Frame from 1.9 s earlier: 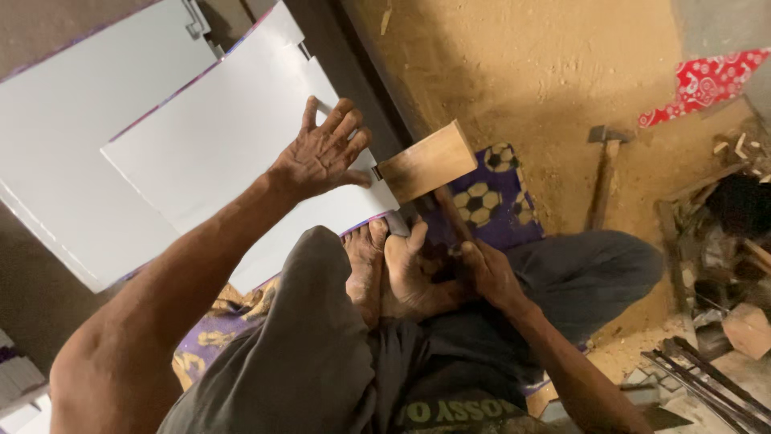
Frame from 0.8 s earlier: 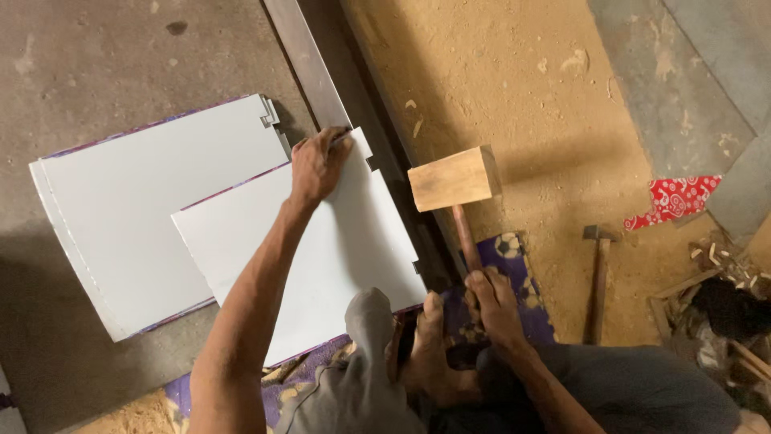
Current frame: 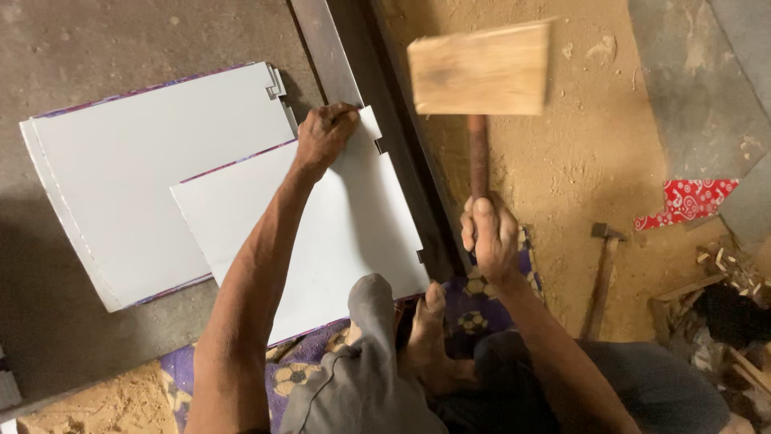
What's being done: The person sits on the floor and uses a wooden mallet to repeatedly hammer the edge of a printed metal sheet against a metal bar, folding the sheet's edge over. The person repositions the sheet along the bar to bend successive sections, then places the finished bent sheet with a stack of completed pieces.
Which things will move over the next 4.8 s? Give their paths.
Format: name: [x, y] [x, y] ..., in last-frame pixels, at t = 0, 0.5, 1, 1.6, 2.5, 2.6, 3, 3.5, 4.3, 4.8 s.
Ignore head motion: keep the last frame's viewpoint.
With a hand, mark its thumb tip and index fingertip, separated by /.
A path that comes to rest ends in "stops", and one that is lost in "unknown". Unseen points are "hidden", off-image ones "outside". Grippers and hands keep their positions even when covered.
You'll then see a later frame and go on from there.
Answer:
wooden mallet: [479, 80] [558, 96] [726, 174] [514, 79] [530, 147] [699, 230] [674, 253] [460, 226] [440, 218] [496, 210]
left hand: [353, 115]/[357, 114] [353, 115]/[356, 113] [352, 113]/[352, 120] [354, 112]/[353, 119] [366, 147]/[353, 118] [365, 148]/[353, 119] [364, 150]/[353, 122] [363, 151]/[353, 124] [363, 158]/[349, 134] [363, 160]/[347, 135]
right hand: [483, 203]/[468, 216] [495, 209]/[485, 213] [539, 227]/[513, 215] [486, 178]/[465, 200] [506, 254]/[486, 255] [538, 282]/[514, 266] [536, 293]/[519, 270] [490, 312]/[491, 316] [494, 297]/[489, 302] [484, 305]/[491, 308]

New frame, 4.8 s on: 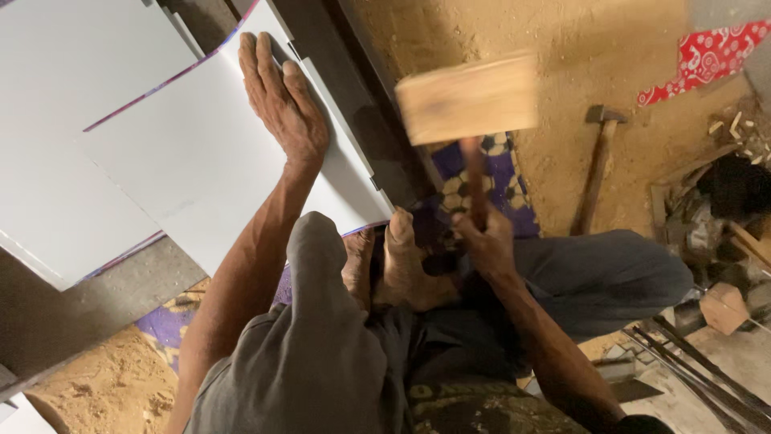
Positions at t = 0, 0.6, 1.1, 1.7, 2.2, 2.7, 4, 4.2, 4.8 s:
wooden mallet: [467, 106] [394, 86] [485, 22] [453, 128] [519, 39] outside [420, 149] [418, 146] [425, 141]
white metal sheet with purple printed edge: [237, 145] [235, 144] [233, 139] [232, 139] [237, 155] [245, 165] [230, 153] [230, 152] outside
left hand: [291, 68]/[265, 35] [287, 68]/[262, 37] [289, 69]/[264, 37] [289, 69]/[265, 38] [294, 64]/[269, 32] [304, 63]/[280, 31] [361, 180]/[359, 146] [363, 169]/[350, 134] outside
right hand: [461, 219]/[469, 220] [438, 176]/[444, 185] [423, 155]/[430, 163] [449, 226]/[458, 229] [449, 179]/[458, 186] [394, 118]/[405, 121] [431, 247]/[438, 242] [441, 234]/[452, 218] [376, 178]/[390, 135]

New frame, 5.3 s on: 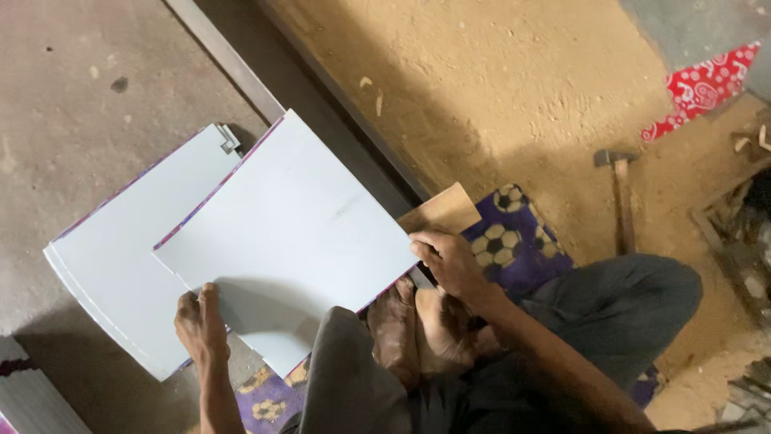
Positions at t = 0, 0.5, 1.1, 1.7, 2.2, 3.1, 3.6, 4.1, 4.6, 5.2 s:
wooden mallet: [443, 213] [443, 213] [439, 225] [444, 228] [461, 257] [579, 234] [436, 207] [578, 180] [387, 111] [350, 95]
white metal sheet with purple printed edge: [286, 241] [282, 244] [282, 236] [284, 232] [280, 231] [280, 227] [281, 234] [285, 246] [293, 251] [291, 248]
left hand: [203, 287]/[208, 302] [357, 260]/[344, 220] [377, 251]/[377, 212] [375, 250]/[374, 209] [375, 249]/[375, 207] [372, 247]/[369, 209] [372, 240]/[367, 198] [379, 244]/[372, 207] [290, 133]/[289, 127] [291, 134]/[295, 127]
right hand: [412, 243]/[413, 231] [408, 256]/[408, 253] [477, 300]/[477, 309] [498, 299]/[500, 323] [515, 325]/[522, 321] [545, 333]/[525, 334] [480, 285]/[486, 293] [506, 271]/[497, 265] [433, 201]/[435, 217] [417, 178]/[421, 204]

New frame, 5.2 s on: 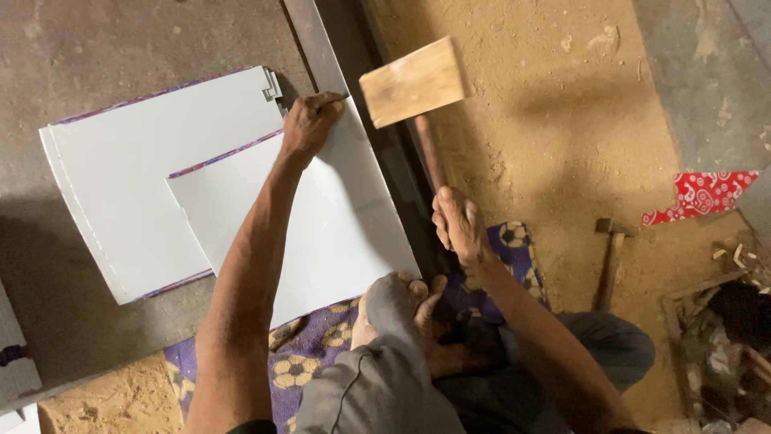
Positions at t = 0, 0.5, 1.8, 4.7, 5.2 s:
wooden mallet: [413, 89] [450, 50] [481, 92] [461, 149] [547, 130]
white metal sheet with purple printed edge: [299, 215] [298, 212] [296, 208] [293, 197] [289, 195]
right hand: [450, 188]/[441, 214] [467, 187]/[460, 203] [470, 200]/[461, 212] [465, 219]/[455, 239] [497, 191]/[472, 206]

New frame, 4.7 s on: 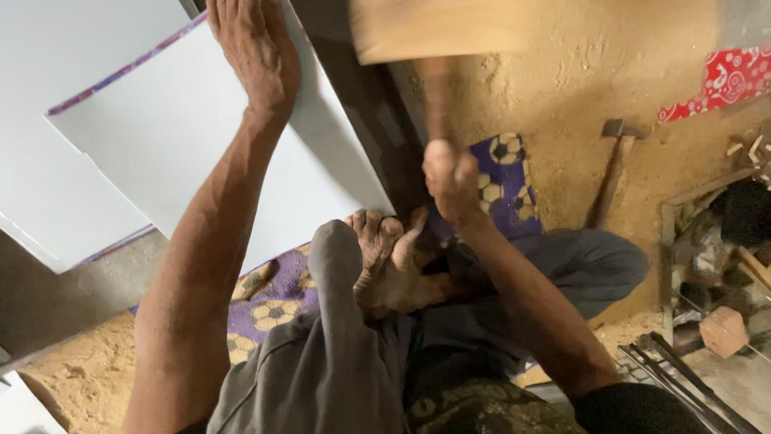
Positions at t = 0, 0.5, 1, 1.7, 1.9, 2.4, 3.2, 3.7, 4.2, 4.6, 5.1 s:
wooden mallet: [436, 34] outside [377, 43] [483, 146] [454, 165] [637, 340] [622, 235] [588, 283] [460, 153] [454, 150] [648, 350]
white metal sheet with purple printed edge: [227, 121] [224, 117] [232, 127] [225, 122] [225, 119] [224, 121] [223, 122] [226, 123] [221, 102] [224, 102] [226, 116]
left hand: outside outside [324, 88]/[349, 65] [357, 159]/[369, 123] [359, 156]/[365, 123] [359, 159]/[367, 123] [356, 156]/[362, 121] [346, 155]/[351, 122] [330, 135]/[336, 98] [332, 135]/[339, 93] [345, 155]/[351, 113]
right hand: [444, 134]/[433, 157] [484, 92]/[453, 114] [419, 146]/[416, 177] [486, 253]/[484, 257] [476, 265]/[473, 273] [506, 323]/[502, 304] [521, 299]/[515, 288] [495, 301]/[490, 291] [475, 259]/[465, 270] [472, 254]/[464, 261] [525, 349]/[522, 330]

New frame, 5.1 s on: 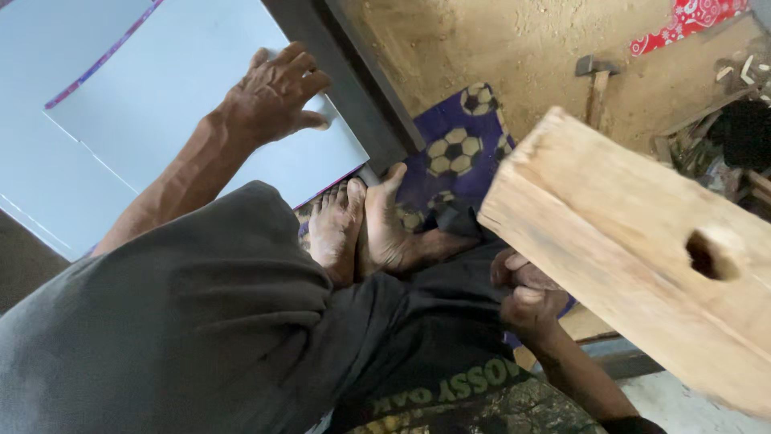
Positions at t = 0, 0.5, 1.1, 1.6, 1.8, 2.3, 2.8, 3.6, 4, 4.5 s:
wooden mallet: [638, 253] [611, 252] [446, 138] [482, 154] [469, 162] [456, 101] outside outside outside outside
white metal sheet with purple printed edge: [207, 102] [204, 105] [208, 89] [208, 98] [210, 100] [232, 129] [242, 136] [235, 130] [236, 130] [230, 128]
left hand: [324, 129]/[323, 89] [335, 126]/[333, 89] [336, 116]/[335, 79] [355, 151]/[356, 111] [362, 155]/[359, 114] [254, 21]/outside outside outside outside outside
right hand: [516, 278]/[512, 262] [494, 251]/[490, 254] [479, 229]/[486, 226] [491, 260]/[483, 268] [486, 268]/[481, 271] [472, 215]/[468, 233] [415, 108]/[410, 131] [425, 66]/[417, 87] [401, 53]/[398, 79] [455, 109]/[447, 121]

